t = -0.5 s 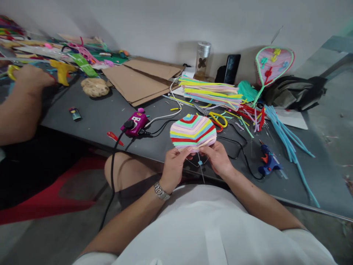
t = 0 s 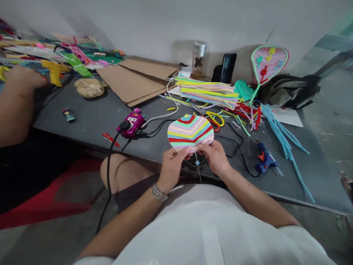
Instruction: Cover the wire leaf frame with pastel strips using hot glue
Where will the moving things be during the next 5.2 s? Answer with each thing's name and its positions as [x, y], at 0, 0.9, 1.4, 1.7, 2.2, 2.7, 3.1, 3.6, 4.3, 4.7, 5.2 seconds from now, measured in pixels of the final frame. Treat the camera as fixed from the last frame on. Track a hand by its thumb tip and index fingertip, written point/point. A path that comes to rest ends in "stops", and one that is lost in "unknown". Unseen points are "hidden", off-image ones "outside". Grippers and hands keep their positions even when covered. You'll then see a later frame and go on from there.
left hand: [191, 148]/[191, 148] [190, 149]/[191, 149] [192, 149]/[191, 150] [192, 149]/[191, 148] [197, 150]/[194, 148] [201, 150]/[199, 150] [201, 152]/[200, 149] [200, 152]/[197, 154] stops
right hand: [197, 145]/[200, 146] [200, 146]/[202, 145] [203, 146]/[204, 143] [208, 142]/[211, 144] [201, 147]/[201, 146] [199, 151]/[198, 149] [200, 153]/[201, 154] [202, 149]/[202, 147] [204, 148]/[204, 145] [211, 143]/[215, 146] [210, 145]/[213, 145]

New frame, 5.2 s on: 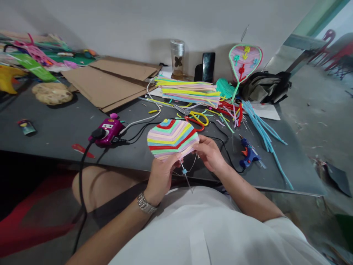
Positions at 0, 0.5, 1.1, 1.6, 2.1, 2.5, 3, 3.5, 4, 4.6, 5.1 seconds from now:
left hand: [183, 153]/[181, 154] [183, 154]/[180, 158] [181, 155]/[179, 160] [180, 152]/[182, 155] [165, 153]/[169, 152] [150, 156]/[150, 147] [160, 152]/[167, 147] [162, 152]/[166, 148] [170, 162]/[168, 148] [172, 170]/[167, 146] [156, 153]/[159, 146]
right hand: [192, 147]/[195, 146] [191, 147]/[195, 146] [190, 148]/[193, 147] [191, 145]/[193, 145] [184, 141]/[187, 142] [188, 141]/[189, 136] [182, 150]/[173, 146] [179, 156]/[171, 148] [179, 158]/[171, 148] [178, 155]/[171, 147] [183, 146]/[174, 144]

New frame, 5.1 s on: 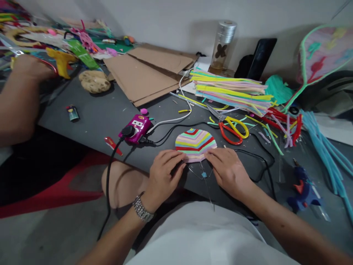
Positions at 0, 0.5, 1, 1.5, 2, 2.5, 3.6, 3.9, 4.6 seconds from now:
left hand: [183, 164]/[188, 156] [187, 159]/[189, 158] [187, 160]/[189, 160] [185, 164]/[189, 161] [187, 167]/[191, 162] [182, 160]/[187, 154] [180, 161]/[189, 148] stops
right hand: [215, 162]/[204, 156] [211, 164]/[200, 159] [209, 169]/[200, 160] [210, 169]/[200, 161] [207, 172]/[199, 161] [219, 158]/[206, 150] [209, 157]/[199, 140] [210, 157]/[199, 141] [214, 158]/[202, 144]

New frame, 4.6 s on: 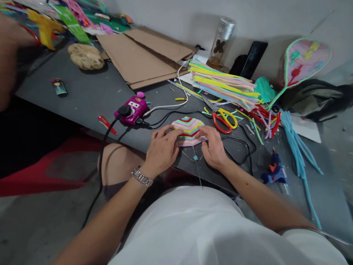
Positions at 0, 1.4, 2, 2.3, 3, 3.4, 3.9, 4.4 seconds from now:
left hand: [174, 144]/[183, 133] [177, 143]/[182, 135] [175, 145]/[183, 135] [176, 142]/[183, 134] [179, 142]/[182, 135] [171, 137]/[176, 131] [165, 137]/[170, 134] [170, 149]/[170, 142]
right hand: [206, 143]/[197, 128] [204, 149]/[191, 138] [199, 152]/[187, 143] [197, 150]/[187, 141] [264, 125]/[258, 126] [255, 124]/[254, 124] [255, 122]/[255, 123] [198, 168]/[203, 170]

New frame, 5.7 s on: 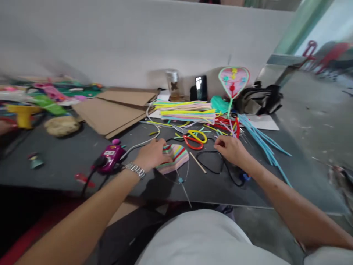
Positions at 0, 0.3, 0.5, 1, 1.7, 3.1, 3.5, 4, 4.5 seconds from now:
pastel striped wire leaf frame: [173, 160] [174, 160] [172, 161] [164, 168] [150, 181] [152, 178] [151, 178] [150, 179] [150, 185]
scissors with red and yellow handles: [191, 136] [191, 136] [191, 134] [215, 139] [207, 178] [195, 192] [195, 193] [198, 191] [205, 173]
right hand: [216, 147]/[216, 148] [197, 142]/[195, 134] [196, 139]/[197, 138] [220, 151]/[211, 149] [206, 191]/[212, 185] [200, 196]/[207, 189] [198, 197]/[205, 188] [203, 194]/[211, 189] [207, 179]/[217, 177]

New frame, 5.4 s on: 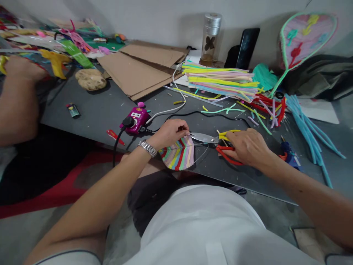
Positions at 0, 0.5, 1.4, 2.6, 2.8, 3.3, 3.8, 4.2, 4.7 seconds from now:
pastel striped wire leaf frame: [179, 151] [179, 151] [179, 151] [179, 151] [179, 151] [181, 152] [156, 131] [177, 140] [185, 142]
scissors with red and yellow handles: [218, 143] [217, 141] [227, 139] [260, 133] [251, 126] [254, 124] stops
short yellow pipe cleaner: [250, 110] [250, 110] [250, 110] hidden hidden hidden [258, 105] [239, 122] [215, 130]
left hand: [188, 132]/[187, 134] [186, 132]/[186, 135] [186, 133]/[186, 135] [180, 112]/[178, 114] [175, 136]/[175, 132] [169, 165]/[182, 157] [147, 133]/[147, 126] [179, 126]/[184, 120] [191, 149]/[184, 131]
right hand: [220, 149]/[229, 141] [219, 148]/[228, 140] [231, 146]/[239, 141] [255, 136]/[266, 135] [247, 127]/[256, 126] [261, 113]/[258, 114] [275, 112]/[271, 111] [247, 136]/[250, 139] [222, 144]/[226, 146]

